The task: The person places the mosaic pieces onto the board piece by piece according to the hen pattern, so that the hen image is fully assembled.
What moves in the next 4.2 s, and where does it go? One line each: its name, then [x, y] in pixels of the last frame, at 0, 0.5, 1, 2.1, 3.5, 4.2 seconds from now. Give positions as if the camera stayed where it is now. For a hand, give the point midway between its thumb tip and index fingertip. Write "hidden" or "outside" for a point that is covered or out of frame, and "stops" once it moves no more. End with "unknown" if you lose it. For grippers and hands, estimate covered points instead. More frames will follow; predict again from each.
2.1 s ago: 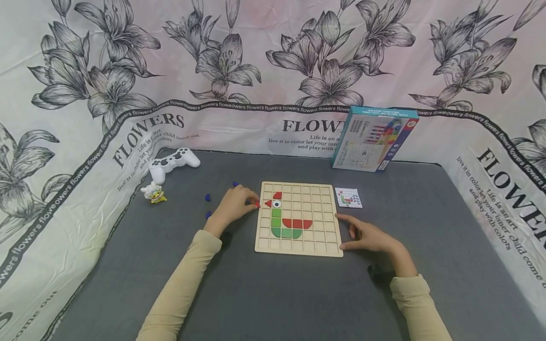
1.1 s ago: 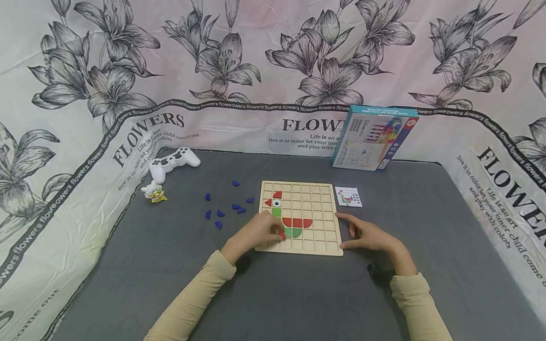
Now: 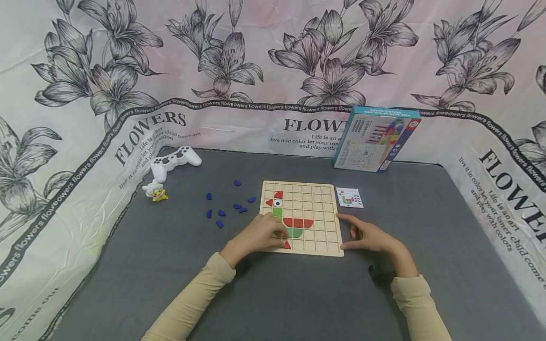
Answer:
blue semicircle mosaic piece: [220, 224] [220, 224] hidden [228, 221] [253, 214] [288, 212]
left hand: [290, 241] [267, 229] [237, 227] [232, 225] [260, 216] [294, 214]

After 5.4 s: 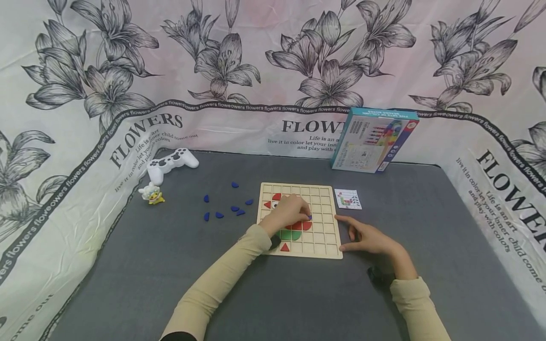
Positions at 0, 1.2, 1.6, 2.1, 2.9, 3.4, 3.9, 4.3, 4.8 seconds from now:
blue semicircle mosaic piece: [206, 217] [206, 217] hidden hidden [205, 218] [216, 216] [241, 213] [262, 213] [284, 209]
left hand: [314, 217] [265, 210] [239, 212] [225, 217] [210, 219] [223, 217] [247, 214] [269, 214] [291, 211]

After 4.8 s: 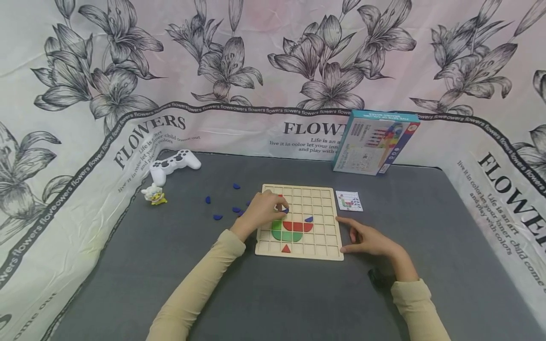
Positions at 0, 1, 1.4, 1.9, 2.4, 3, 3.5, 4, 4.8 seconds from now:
blue semicircle mosaic piece: [286, 210] [317, 207] stops
blue semicircle mosaic piece: [208, 200] [208, 200] [208, 200] [208, 200] [208, 200] [208, 200] [208, 200] [207, 200] [225, 199]
left hand: [292, 212] [320, 207] [324, 208] [323, 207] [302, 204] [257, 200] [226, 200] [214, 200] [231, 199]

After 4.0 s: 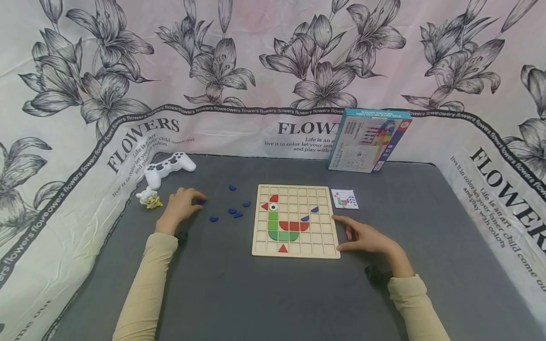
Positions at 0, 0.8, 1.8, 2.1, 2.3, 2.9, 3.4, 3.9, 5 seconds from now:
blue semicircle mosaic piece: [202, 202] [220, 200] [271, 210] [281, 211] [289, 212] [307, 214] [315, 216] stops
left hand: [210, 202] [227, 200] [277, 210] [288, 211] [295, 213] [314, 215] [322, 216] [321, 217] [267, 211]

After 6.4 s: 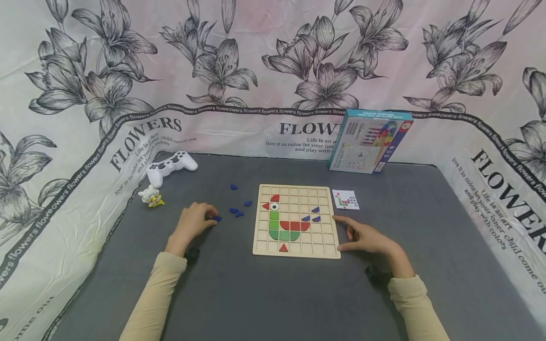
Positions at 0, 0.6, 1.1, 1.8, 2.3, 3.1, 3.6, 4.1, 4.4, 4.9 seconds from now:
blue semicircle mosaic piece: [218, 219] [233, 215] [250, 213] [281, 218] [300, 224] [318, 226] stops
left hand: [223, 219] [237, 215] [257, 214] [286, 219] [305, 224] [322, 227] [322, 227] [309, 218] [291, 211] [261, 199]

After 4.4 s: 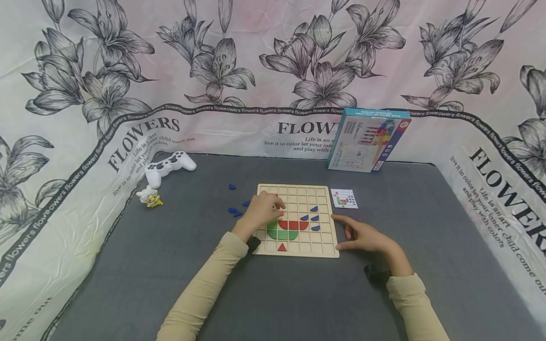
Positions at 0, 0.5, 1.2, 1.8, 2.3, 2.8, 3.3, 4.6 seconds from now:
blue semicircle mosaic piece: [232, 187] [232, 187] [231, 187] [235, 188] [250, 188] [276, 197] [295, 202] [324, 207]
left hand: [289, 210] [260, 198] [240, 189] [241, 188] [257, 189] [282, 198] [301, 203] [328, 207]

